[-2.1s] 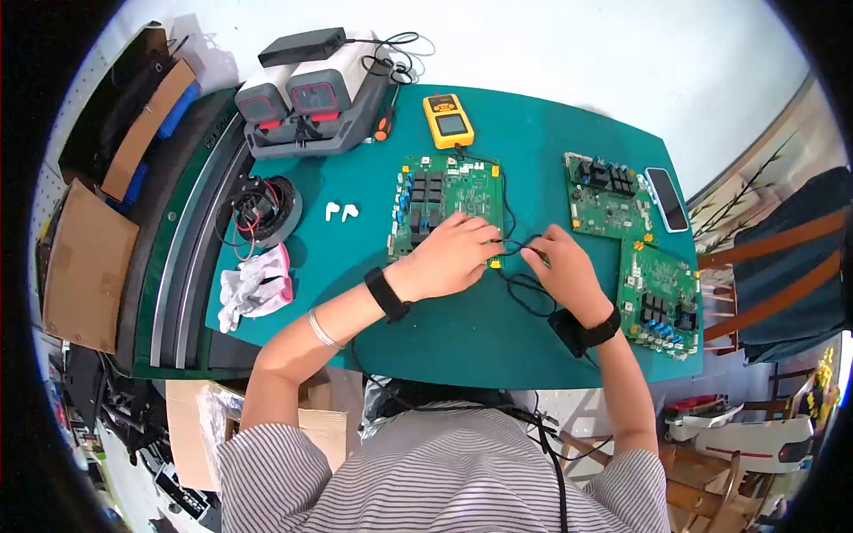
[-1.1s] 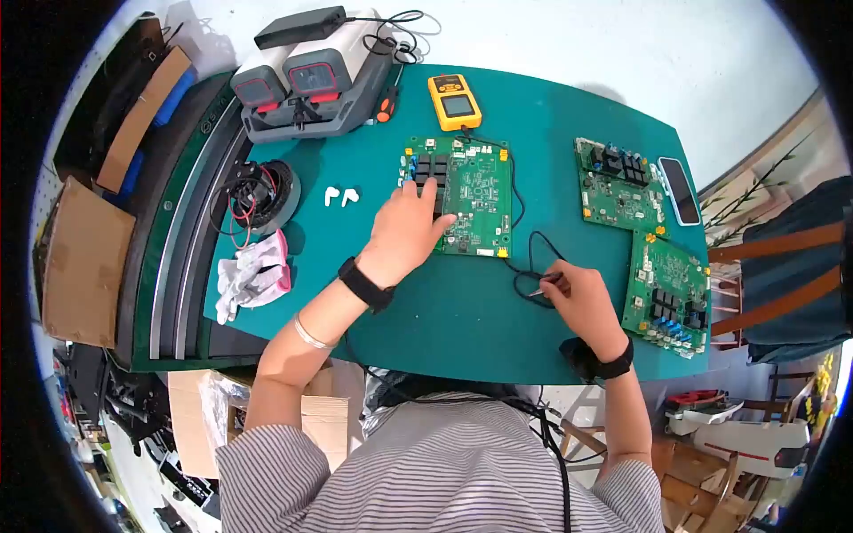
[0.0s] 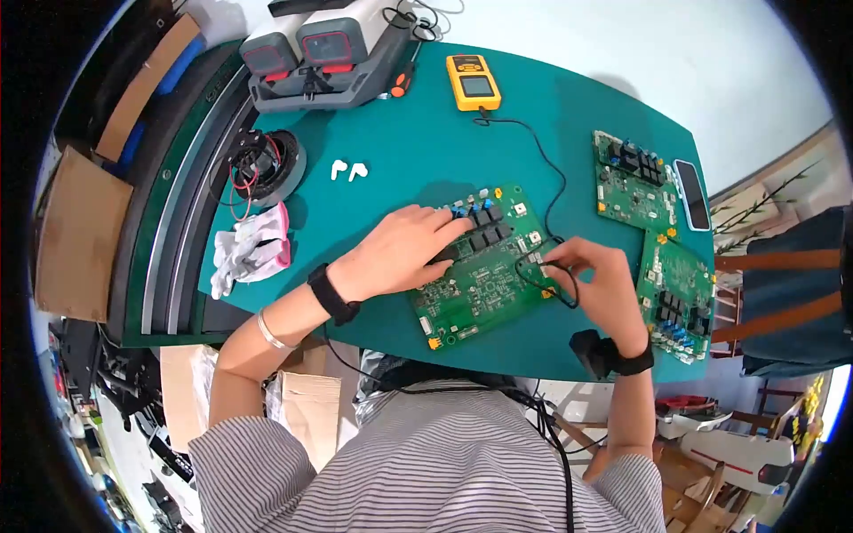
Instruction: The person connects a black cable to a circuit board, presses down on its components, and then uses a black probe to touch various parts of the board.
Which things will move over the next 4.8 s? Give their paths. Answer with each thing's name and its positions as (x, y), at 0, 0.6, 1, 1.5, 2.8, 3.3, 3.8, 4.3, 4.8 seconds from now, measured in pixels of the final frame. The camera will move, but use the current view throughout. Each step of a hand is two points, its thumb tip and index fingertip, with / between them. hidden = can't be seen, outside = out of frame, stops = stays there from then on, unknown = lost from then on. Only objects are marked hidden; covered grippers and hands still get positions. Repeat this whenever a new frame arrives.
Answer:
green circuit board: (475, 266) (476, 252) (472, 246) stops
black probe with cable: (556, 264) (472, 240) (472, 231) (470, 237) (463, 244) stops
left hand: (443, 262)/(468, 224) (451, 227)/(468, 196) (462, 194)/(469, 187) (476, 183)/(475, 184) (476, 188)/(473, 183) stops
right hand: (550, 270)/(550, 257) (472, 242)/(465, 236) (463, 232)/(460, 224) (464, 240)/(458, 231) (463, 244)/(454, 233) (472, 248)/(453, 234) (464, 244)/(455, 236) stops

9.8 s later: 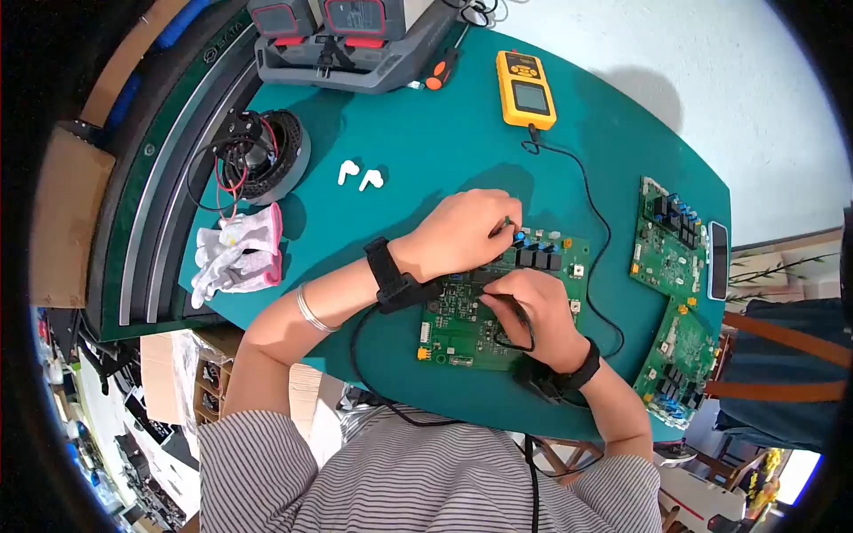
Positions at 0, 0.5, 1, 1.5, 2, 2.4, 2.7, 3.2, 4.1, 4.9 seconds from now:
black probe with cable: (503, 298) (499, 298) (501, 300) (505, 300) (499, 298) (508, 298) (509, 299) (511, 299) (497, 297) (582, 293)
right hand: (480, 304)/(492, 293) (482, 301)/(488, 293) (487, 301)/(486, 286) (489, 306)/(486, 288) (489, 308)/(483, 292) (490, 306)/(486, 291) (491, 303)/(489, 291) (494, 301)/(493, 291) (488, 305)/(489, 295) (572, 296)/(566, 293)

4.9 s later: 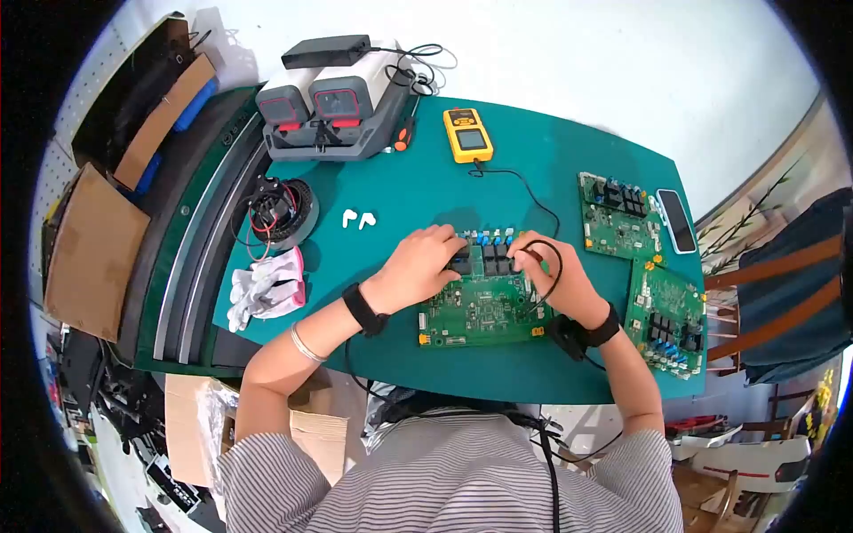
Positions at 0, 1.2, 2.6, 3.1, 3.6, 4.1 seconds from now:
green circuit board: (484, 289) (487, 231) stops
black probe with cable: (528, 253) (496, 256) (487, 268) (484, 270) (491, 271) (496, 267)
left hand: (450, 276)/(463, 245) (491, 200)/(491, 181) (499, 215)/(504, 193) stops
right hand: (519, 256)/(516, 258) (484, 265)/(483, 263) (478, 274)/(476, 261) (474, 276)/(474, 264) (477, 276)/(478, 264) (477, 274)/(483, 262)

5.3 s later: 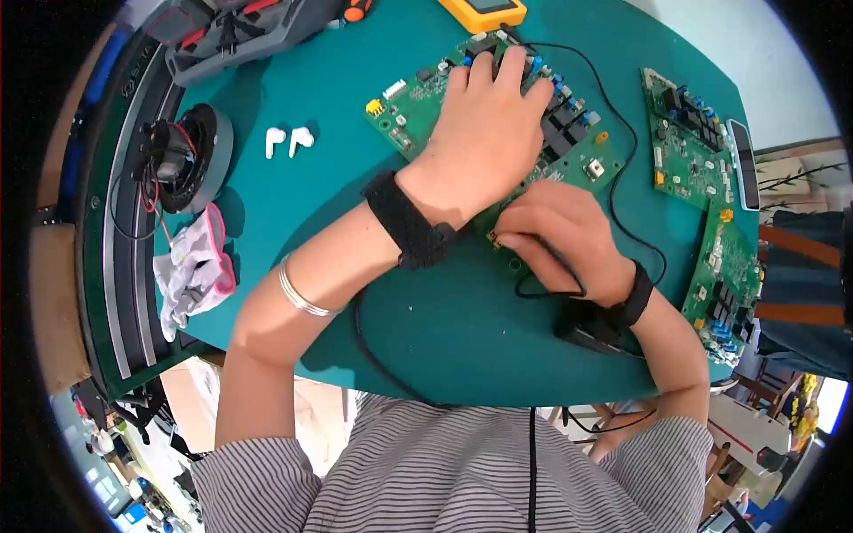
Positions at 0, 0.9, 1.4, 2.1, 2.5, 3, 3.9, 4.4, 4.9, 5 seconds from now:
black probe with cable: (529, 237) (532, 229) (532, 220) (576, 178) (549, 205) (545, 202) (552, 194) (544, 198) (555, 191) (552, 191)
right hand: (498, 242)/(505, 230) (495, 230)/(505, 221) (500, 224)/(505, 216) (547, 174)/(548, 189) (516, 204)/(526, 206) (510, 205)/(520, 204) (518, 190)/(543, 206) (509, 197)/(536, 211) (519, 185)/(546, 206) (518, 186)/(544, 205)

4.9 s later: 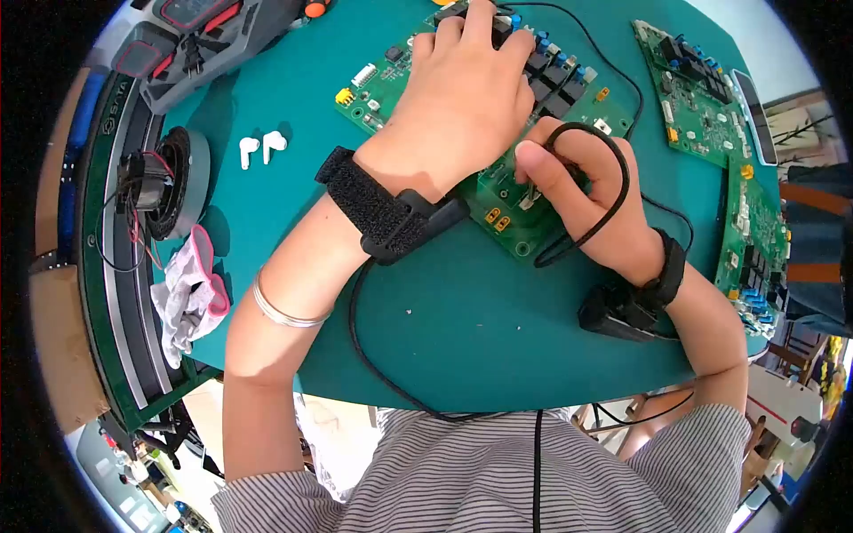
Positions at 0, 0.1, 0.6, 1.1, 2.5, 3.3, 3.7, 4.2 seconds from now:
black probe with cable: (556, 156) (552, 156) (556, 148) (552, 154) (553, 147) (568, 136) (561, 136) (553, 142)
right hand: (511, 154)/(549, 176) (510, 155)/(546, 175) (516, 145)/(553, 168) (511, 151)/(553, 174) (514, 145)/(548, 163) (524, 133)/(549, 156) (526, 131)/(547, 148) (518, 138)/(540, 151)

